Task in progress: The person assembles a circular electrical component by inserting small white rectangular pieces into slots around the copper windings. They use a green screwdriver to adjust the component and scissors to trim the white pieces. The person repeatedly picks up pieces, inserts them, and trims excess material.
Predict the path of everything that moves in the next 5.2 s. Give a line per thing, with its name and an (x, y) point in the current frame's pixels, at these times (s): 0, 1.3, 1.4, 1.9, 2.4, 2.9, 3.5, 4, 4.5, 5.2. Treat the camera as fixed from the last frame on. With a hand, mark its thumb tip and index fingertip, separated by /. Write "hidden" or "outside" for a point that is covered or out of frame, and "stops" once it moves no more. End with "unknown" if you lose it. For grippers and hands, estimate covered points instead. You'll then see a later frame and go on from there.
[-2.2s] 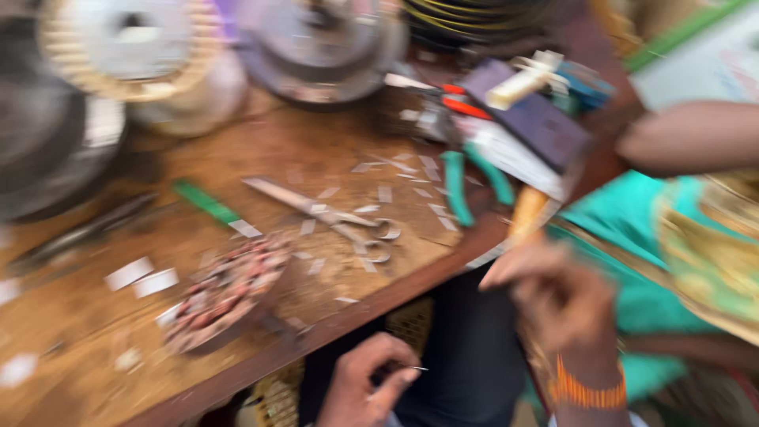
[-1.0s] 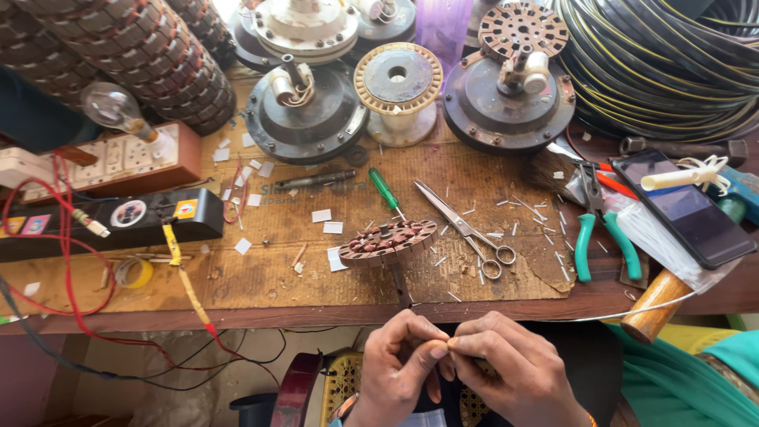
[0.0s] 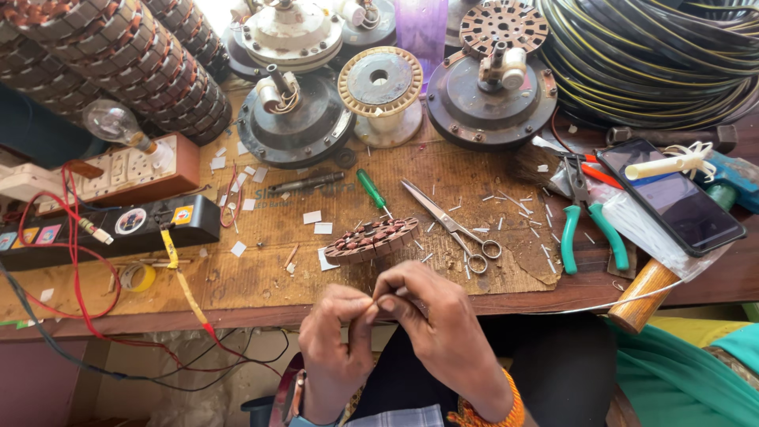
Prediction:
round stator with copper windings and shaft: (372, 240) (372, 240) (372, 240) (372, 240) (372, 240) (372, 240) (372, 240) (372, 240) (389, 237) (379, 234)
small white insulation paper piece: hidden (354, 301) (356, 303) (361, 308) (365, 313) (365, 315) (370, 342) (363, 340) (425, 278) (396, 235)
left hand: (377, 303)/(363, 305) (344, 304)/(344, 293) (349, 307)/(351, 296) (370, 323)/(372, 319) (356, 311)/(356, 306) (357, 313)/(357, 307) (376, 354)/(365, 327) (362, 343)/(351, 340) (388, 286)/(376, 234) (383, 249)/(382, 202)
right hand: (381, 300)/(385, 290) (360, 299)/(362, 287) (364, 305)/(366, 295) (381, 336)/(386, 322) (373, 315)/(371, 303) (369, 310)/(376, 302) (378, 333)/(381, 325) (370, 336)/(372, 335) (434, 269)/(439, 262) (403, 236)/(408, 231)

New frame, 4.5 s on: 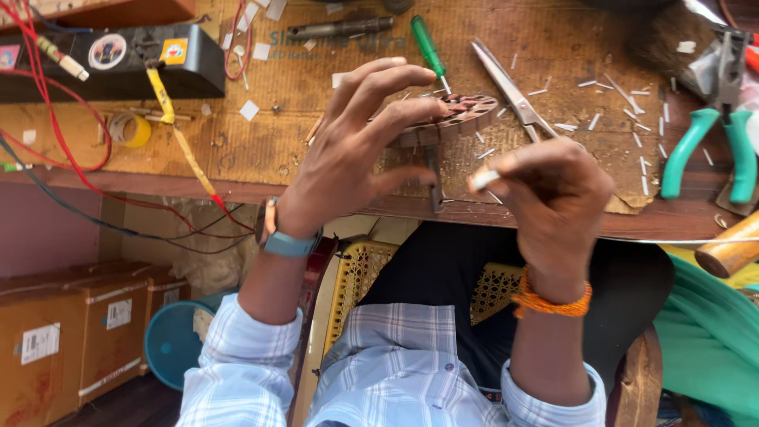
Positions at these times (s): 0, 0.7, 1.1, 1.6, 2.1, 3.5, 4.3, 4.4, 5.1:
round stator with copper windings and shaft: (448, 119) (437, 113) (441, 94) (439, 96) (424, 90) (439, 98) (422, 168) (425, 165) (429, 163)
small white insulation paper piece: (484, 179) (456, 118) (459, 104) (462, 104) (447, 94) hidden hidden hidden hidden
left hand: (432, 182)/(430, 112) (434, 135)/(449, 66) (442, 119)/(461, 60) (446, 113)/(468, 78) (433, 103)/(450, 73) (441, 125)/(442, 104) (437, 207)/(426, 148) (442, 199)/(422, 149) (439, 193)/(417, 166)
right hand: (498, 169)/(509, 161) (465, 121)/(475, 113) (475, 104)/(472, 92) (476, 110)/(479, 96) (463, 97)/(461, 87) (462, 118)/(452, 108) (442, 187)/(457, 145) (440, 190)/(456, 147) (442, 186)/(456, 157)

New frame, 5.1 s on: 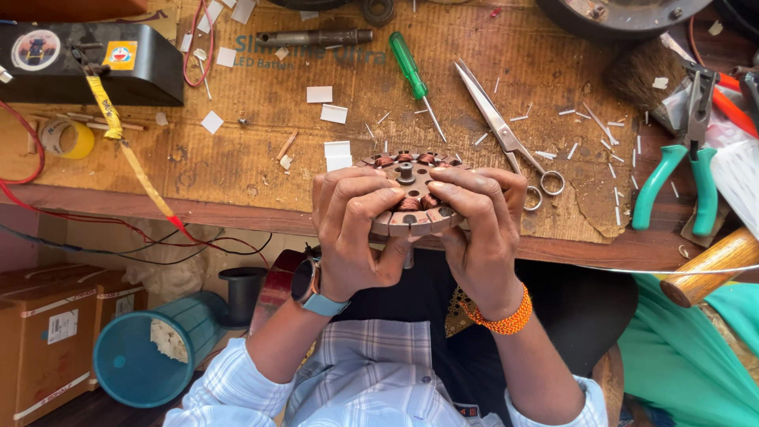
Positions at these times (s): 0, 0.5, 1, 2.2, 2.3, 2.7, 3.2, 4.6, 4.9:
round stator with copper windings and shaft: (410, 192) (408, 192) (407, 193) (402, 188) (402, 188) (395, 190) (391, 195) (467, 150) (467, 150)
steel scissors: (505, 136) (505, 136) (505, 136) (505, 136) (505, 136) (505, 136) (505, 136) (522, 149) (532, 185)
small white insulation paper piece: (212, 122) (212, 122) (212, 122) (212, 122) (212, 122) (212, 122) (212, 122) (223, 139) (253, 178)
left hand: (419, 221)/(397, 192) (417, 222)/(394, 196) (416, 220)/(387, 188) (423, 215)/(414, 184) (423, 213)/(412, 185) (409, 202)/(386, 189) (385, 226)/(382, 196) (246, 166)/(225, 143) (282, 246)/(261, 196)
right hand: (423, 213)/(437, 183) (426, 209)/(438, 187) (439, 209)/(436, 177) (459, 207)/(438, 150) (456, 211)/(433, 153) (446, 213)/(427, 160) (435, 216)/(427, 160) (539, 198)/(556, 162) (538, 241)/(557, 198)

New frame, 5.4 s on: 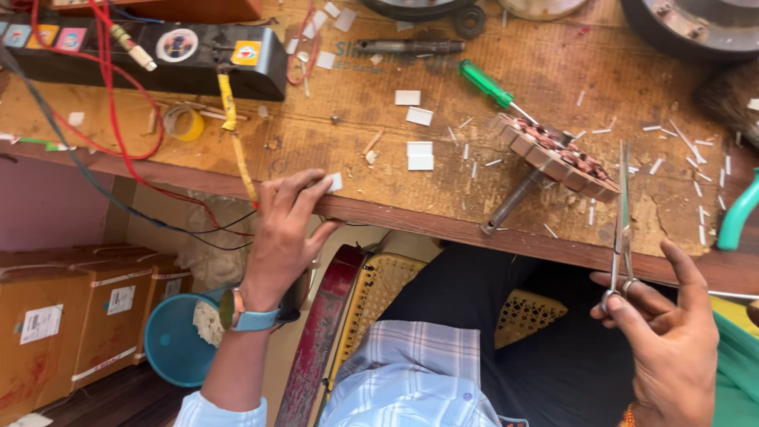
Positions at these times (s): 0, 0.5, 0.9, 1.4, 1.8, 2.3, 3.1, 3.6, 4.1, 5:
steel scissors: (623, 237) (595, 318) (462, 245) (445, 258) (446, 253) (445, 257) (450, 240) (446, 244) (453, 250) (445, 253)
small white insulation paper piece: (334, 181) (361, 195) (451, 214) (432, 214) (434, 217) (430, 214) (428, 205) (428, 200) (431, 210) (438, 217)
left hand: (334, 228)/(326, 179) (358, 199)/(357, 181) (445, 211)/(446, 203) (427, 206)/(431, 204) (430, 210)/(432, 207) (425, 206)/(427, 207) (422, 196)/(423, 198) (424, 203)/(429, 178) (423, 207)/(434, 193) (435, 212)/(436, 207)
right hand: (608, 298)/(658, 245) (507, 316)/(501, 294) (448, 338)/(428, 275) (445, 351)/(418, 292) (449, 351)/(422, 297) (447, 345)/(423, 295) (439, 319)/(426, 290) (434, 325)/(422, 281) (437, 331)/(422, 282) (439, 340)/(420, 286)

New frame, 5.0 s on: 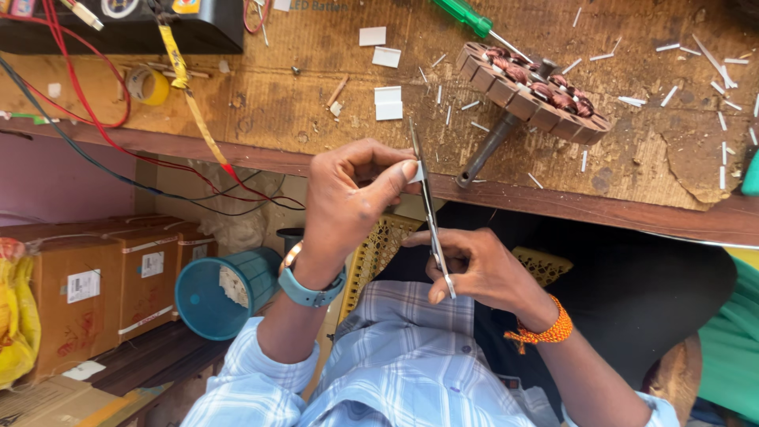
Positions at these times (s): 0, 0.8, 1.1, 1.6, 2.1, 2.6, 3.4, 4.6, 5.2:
steel scissors: (429, 210) (636, 209) (692, 67) (604, 131) (645, 112) stops
small white insulation paper piece: (416, 172) (330, 157) (325, 155) (413, 206) (464, 190) (437, 175) (448, 208) (442, 181) (442, 175)
left hand: (411, 166)/(415, 161) (332, 156)/(323, 147) (325, 156)/(324, 154) (398, 205)/(405, 198) (442, 194)/(444, 186) (429, 178)/(429, 168) (434, 207)/(446, 194) (432, 185)/(435, 174) (439, 179)/(439, 169)
right hand: (423, 300)/(410, 246) (571, 264)/(597, 196) (640, 155)/(716, 110) (625, 186)/(649, 161) (449, 203)/(454, 166) (456, 186)/(454, 176) (462, 226)/(471, 206) (459, 189)/(463, 171) (454, 181)/(460, 173)

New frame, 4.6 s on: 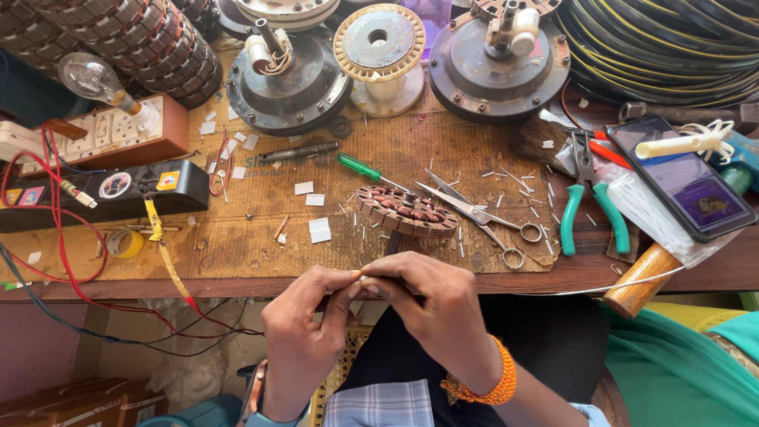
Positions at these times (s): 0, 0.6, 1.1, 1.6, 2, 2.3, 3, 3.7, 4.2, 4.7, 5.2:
small white insulation paper piece: (361, 279) (364, 276) (375, 268) (372, 271) (370, 273) (369, 275) (370, 299) (372, 326) (426, 272) (436, 266) (443, 262)
left hand: (355, 283)/(356, 275) (363, 279)/(361, 271) (368, 270)/(367, 262) (368, 286)/(368, 283) (373, 286)/(370, 284) (364, 277)/(354, 279) (362, 288)/(355, 281) (375, 329)/(363, 316) (354, 328)/(333, 313) (381, 385)/(358, 379) (347, 406)/(334, 398)
right hand: (372, 282)/(372, 268) (372, 278)/(375, 271) (381, 268)/(377, 258) (378, 286)/(383, 277) (379, 292)/(386, 280) (377, 278)/(377, 263) (372, 290)/(377, 277) (382, 318)/(387, 315) (442, 268)/(441, 261) (448, 263)/(455, 255) (459, 259)/(464, 249)

